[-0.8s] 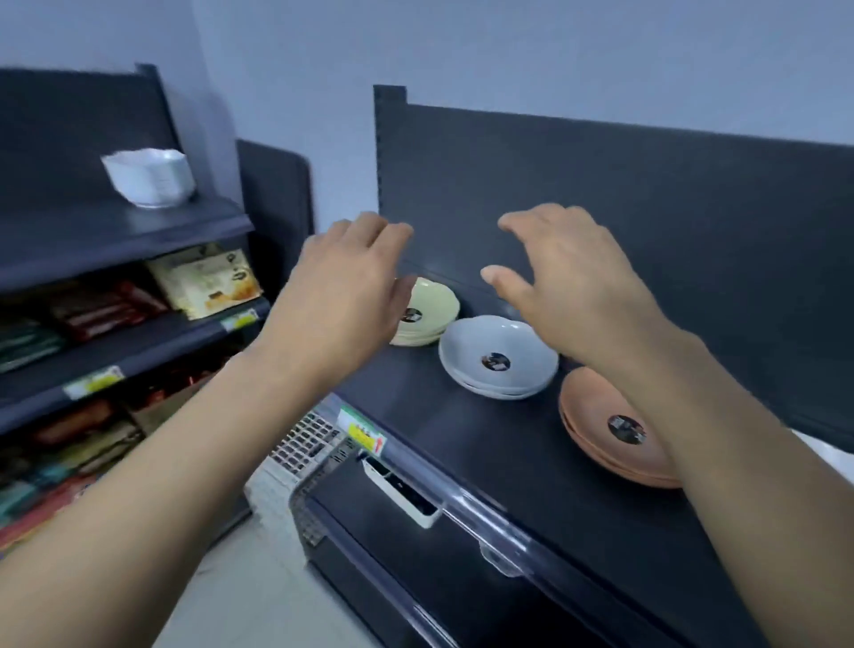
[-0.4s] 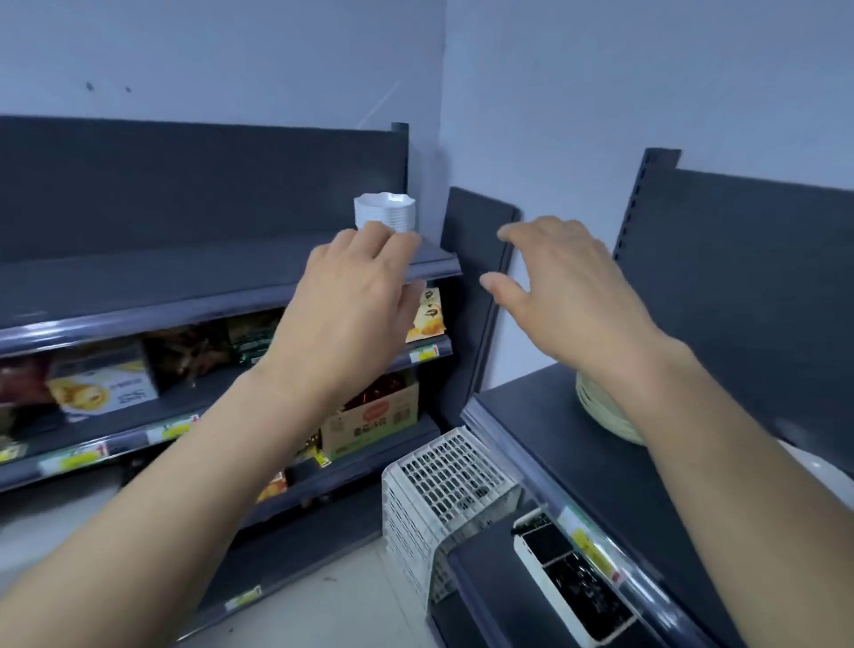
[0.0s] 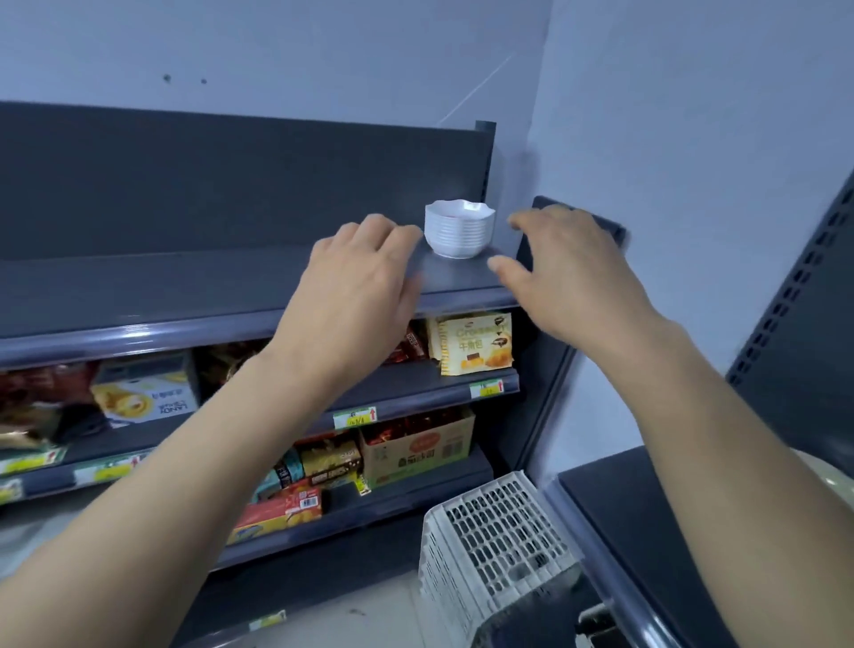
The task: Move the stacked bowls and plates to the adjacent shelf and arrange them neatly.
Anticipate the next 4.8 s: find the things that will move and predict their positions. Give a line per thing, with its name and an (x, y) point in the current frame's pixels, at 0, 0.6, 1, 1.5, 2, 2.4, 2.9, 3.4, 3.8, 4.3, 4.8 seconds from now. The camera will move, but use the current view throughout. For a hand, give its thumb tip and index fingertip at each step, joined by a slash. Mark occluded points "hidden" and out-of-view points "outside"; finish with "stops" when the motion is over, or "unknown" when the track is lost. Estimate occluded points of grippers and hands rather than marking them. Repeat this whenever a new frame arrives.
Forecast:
stack of white scalloped floral plates: (459, 228) (459, 228) (459, 228) (456, 219) (458, 224) (460, 205) (514, 252) outside hidden hidden hidden
left hand: (409, 273)/(406, 239) (402, 188)/(401, 169) (412, 184)/(415, 171) (440, 203)/(429, 210) (433, 222)/(437, 220) (431, 203)/(441, 198) (474, 240)/(488, 232) outside unknown
right hand: (495, 252)/(512, 229) (457, 189)/(474, 180) (452, 190)/(471, 190) (479, 205)/(489, 217) (479, 227)/(477, 228) (485, 214)/(478, 210) (541, 275)/(534, 267) outside unknown

